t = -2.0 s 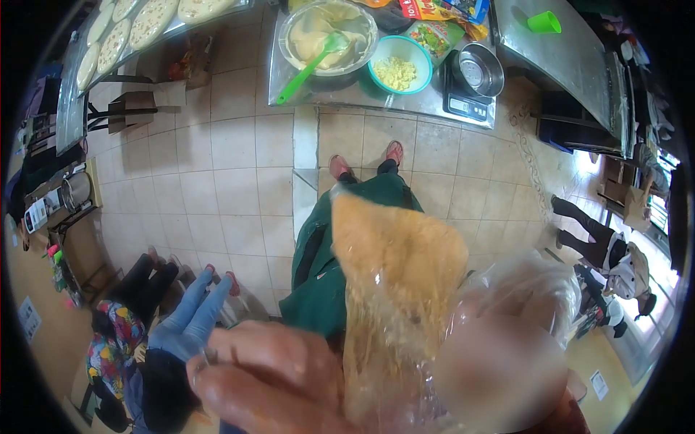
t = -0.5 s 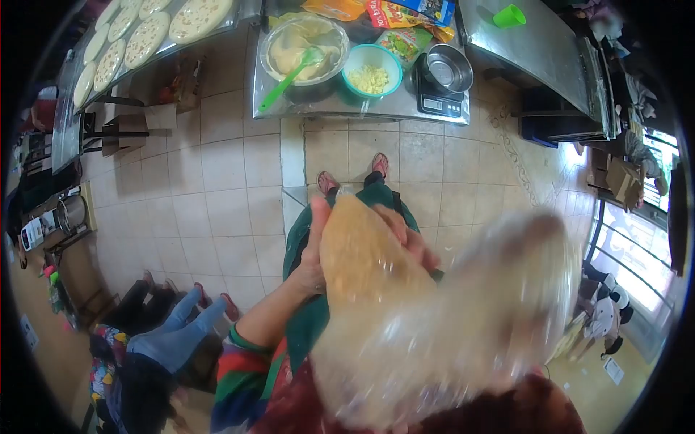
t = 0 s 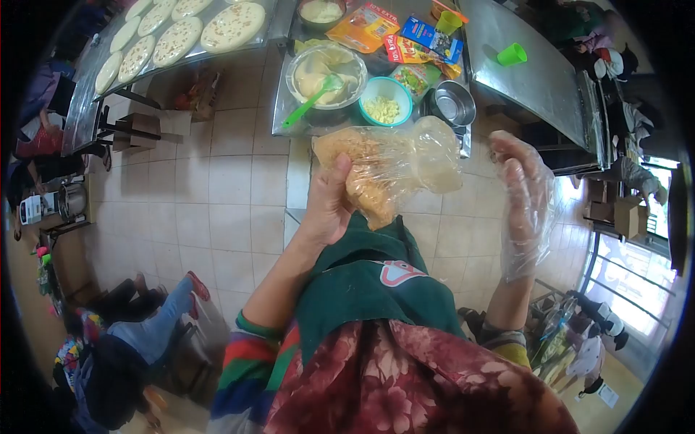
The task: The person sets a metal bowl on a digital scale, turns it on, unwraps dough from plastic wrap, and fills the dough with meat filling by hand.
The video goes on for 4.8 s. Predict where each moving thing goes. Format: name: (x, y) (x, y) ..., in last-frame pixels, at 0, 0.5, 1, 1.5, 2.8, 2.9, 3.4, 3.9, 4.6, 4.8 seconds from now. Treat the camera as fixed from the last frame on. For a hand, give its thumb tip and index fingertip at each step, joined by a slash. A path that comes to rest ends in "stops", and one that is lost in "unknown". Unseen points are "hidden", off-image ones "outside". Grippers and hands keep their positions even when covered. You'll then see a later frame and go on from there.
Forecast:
clear plastic bag of meat filling: (378, 168) (394, 177) (419, 175) (452, 153) (454, 157) (454, 158) (457, 153) (445, 151) (454, 137) (452, 137)
handful of meat filling: hidden hidden hidden hidden hidden hidden hidden (471, 138) (472, 121) (472, 117)
left hand: (341, 155)/(365, 145) (391, 191)/(372, 149) (401, 172)/(398, 136) (421, 125)/(439, 133) (439, 141)/(445, 145) (437, 142)/(446, 144) (438, 135)/(451, 139) (426, 135)/(442, 135) (432, 127)/(449, 127) (428, 128)/(445, 128)
right hand: (501, 159)/(494, 141) (476, 167)/(471, 163) (480, 174)/(473, 161) (492, 165)/(484, 150) (465, 166)/(467, 161) (463, 166)/(464, 162) (473, 152)/(471, 151) (472, 140)/(466, 135) (471, 133)/(465, 130) (471, 130)/(465, 128)

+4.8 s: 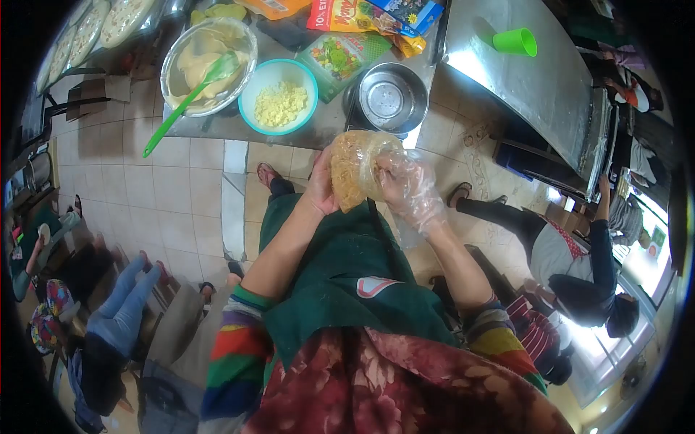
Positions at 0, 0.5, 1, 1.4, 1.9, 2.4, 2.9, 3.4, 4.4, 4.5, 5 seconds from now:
clear plastic bag of meat filling: (357, 167) (351, 162) (335, 172) (336, 173) (340, 174) (348, 174) (342, 180) (345, 172) (337, 164) (334, 167) (333, 173)
handful of meat filling: (399, 139) (406, 120) (397, 95) (384, 101) (384, 101) (384, 101) (384, 101) (384, 101) hidden hidden hidden
left hand: (331, 143)/(361, 141) (318, 142)/(351, 136) (301, 156)/(332, 148) (301, 155)/(333, 148) (307, 156)/(339, 149) (326, 151)/(358, 150) (321, 149)/(359, 146) (324, 139)/(362, 141) (310, 148)/(341, 143) (306, 151)/(337, 147) (304, 155)/(337, 150)
right hand: (382, 168)/(375, 163) (408, 114)/(398, 110) (401, 97)/(398, 90) (404, 96)/(398, 89) (403, 103)/(397, 97) (368, 194)/(362, 179) (348, 190)/(348, 170) (371, 177)/(354, 162) (409, 115)/(397, 102) (406, 109)/(394, 96) (401, 92)/(397, 86)

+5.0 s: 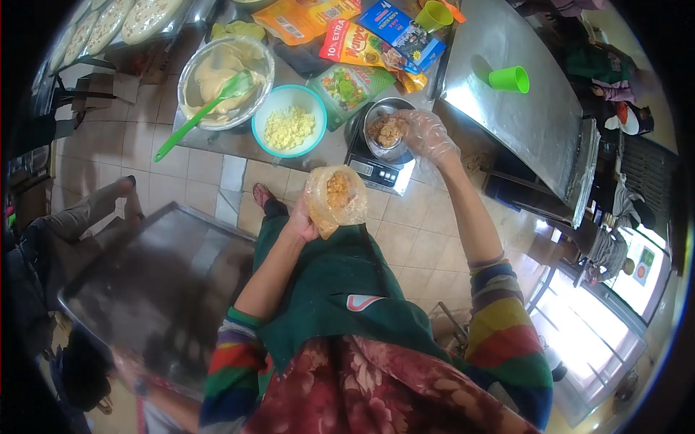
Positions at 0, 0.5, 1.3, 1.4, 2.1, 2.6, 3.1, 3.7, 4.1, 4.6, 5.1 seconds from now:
clear plastic bag of meat filling: (335, 197) (348, 190) (354, 208) (357, 208) (367, 194) (373, 176) (340, 199) (348, 196) (358, 219) (356, 235) (361, 223)
handful of meat filling: hidden hidden hidden hidden (382, 181) (404, 152) (385, 128) hidden hidden hidden hidden
left hand: (309, 178)/(340, 176) (323, 171)/(352, 166) (338, 175)/(369, 174) (343, 175)/(372, 175) (347, 162)/(381, 168) (348, 145)/(383, 150) (318, 172)/(347, 174) (323, 167)/(353, 171) (345, 187)/(372, 187) (344, 203)/(371, 203) (344, 197)/(365, 188)
right hand: (402, 126)/(399, 120) (399, 150)/(393, 143) (361, 214)/(360, 208) (364, 211)/(363, 204) (385, 191)/(375, 182) (405, 163)/(394, 155) (398, 126)/(387, 114) (404, 131)/(399, 126) (366, 237)/(364, 222) (362, 243)/(361, 231) (370, 227)/(369, 223)

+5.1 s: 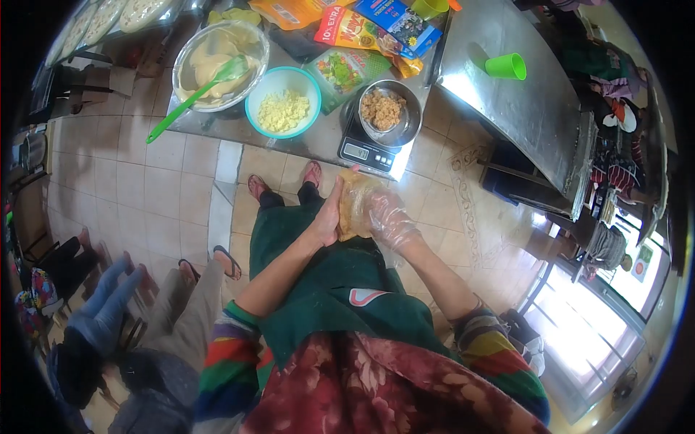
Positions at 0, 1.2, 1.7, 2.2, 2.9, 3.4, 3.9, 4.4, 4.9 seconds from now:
clear plastic bag of meat filling: (356, 205) (363, 167) (334, 171) (321, 185) (342, 188) (339, 206) (341, 206) (344, 194) (352, 179)
handful of meat filling: hidden (380, 153) (389, 118) (389, 116) hidden hidden hidden hidden hidden
left hand: (338, 177)/(360, 169) (339, 137)/(375, 141) (308, 149)/(340, 149) (298, 167)/(325, 162) (317, 161)/(347, 159) (319, 174)/(352, 169) (325, 176)/(353, 174) (327, 164)/(355, 164) (332, 151)/(363, 153)
right hand: (365, 209)/(365, 205) (387, 156)/(377, 147) (405, 129)/(393, 119) (406, 112)/(402, 107) (364, 186)/(354, 175) (344, 214)/(339, 204) (344, 205)/(345, 206) (354, 194)/(350, 187) (364, 177)/(356, 170)

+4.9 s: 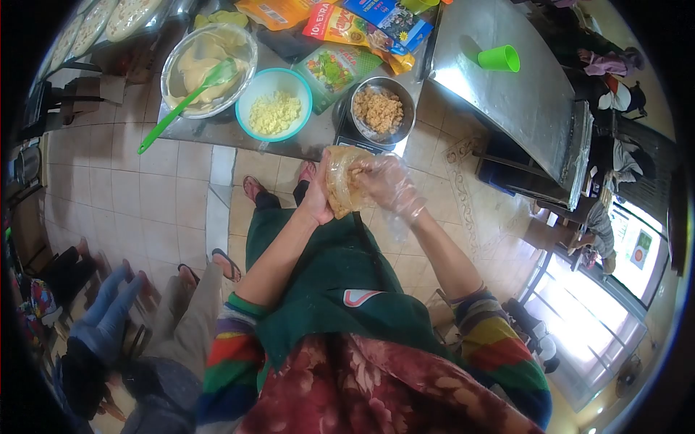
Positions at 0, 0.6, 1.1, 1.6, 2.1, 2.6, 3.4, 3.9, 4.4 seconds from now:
clear plastic bag of meat filling: (346, 180) (325, 180) (311, 194) (314, 196) (312, 205) (310, 217) (310, 207) (319, 202) (330, 196)
handful of meat filling: (358, 169) (380, 117) (378, 108) hidden hidden hidden hidden hidden hidden
left hand: (326, 152)/(357, 153) (297, 156)/(330, 155) (284, 173)/(315, 169) (287, 175)/(319, 172) (285, 183)/(319, 181) (296, 188)/(327, 191) (291, 175)/(325, 179) (302, 171)/(335, 176) (305, 168)/(340, 170)
right hand: (359, 178)/(350, 171) (391, 124)/(380, 114) (388, 103)/(382, 95) (401, 104)/(397, 95) (383, 147)/(376, 146) (321, 225)/(312, 219) (323, 216)/(319, 209) (331, 213)/(324, 205) (360, 181)/(354, 174)

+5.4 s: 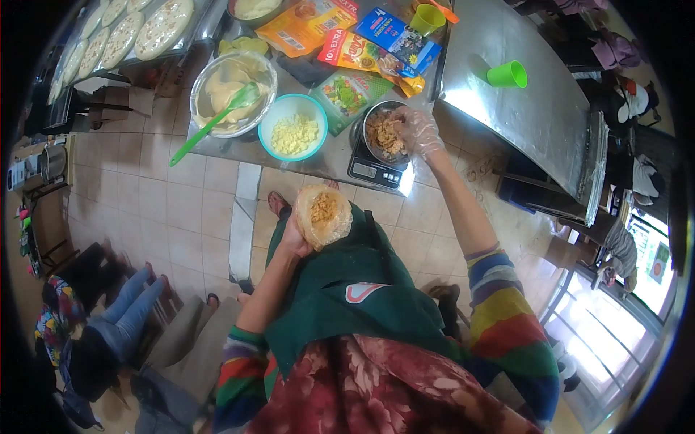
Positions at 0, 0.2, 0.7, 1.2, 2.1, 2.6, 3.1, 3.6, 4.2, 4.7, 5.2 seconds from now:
clear plastic bag of meat filling: (323, 215) (324, 214) (332, 211) (338, 204) (337, 203) (337, 203) (330, 208) (328, 209) (327, 209) (333, 205) (333, 207)
left hand: (298, 196)/(328, 191) (299, 193)/(331, 186) (306, 190)/(336, 188) (315, 180)/(345, 180) unknown
right hand: (397, 125)/(396, 120) (403, 129)/(402, 124) (379, 171)/(374, 167) (369, 188)/(360, 181) (392, 134)/(389, 125) (365, 180)/(362, 176) (346, 205)/(336, 194) (394, 134)/(396, 116) (398, 129)/(398, 122) (402, 136)/(399, 129) (342, 211)/(339, 199)

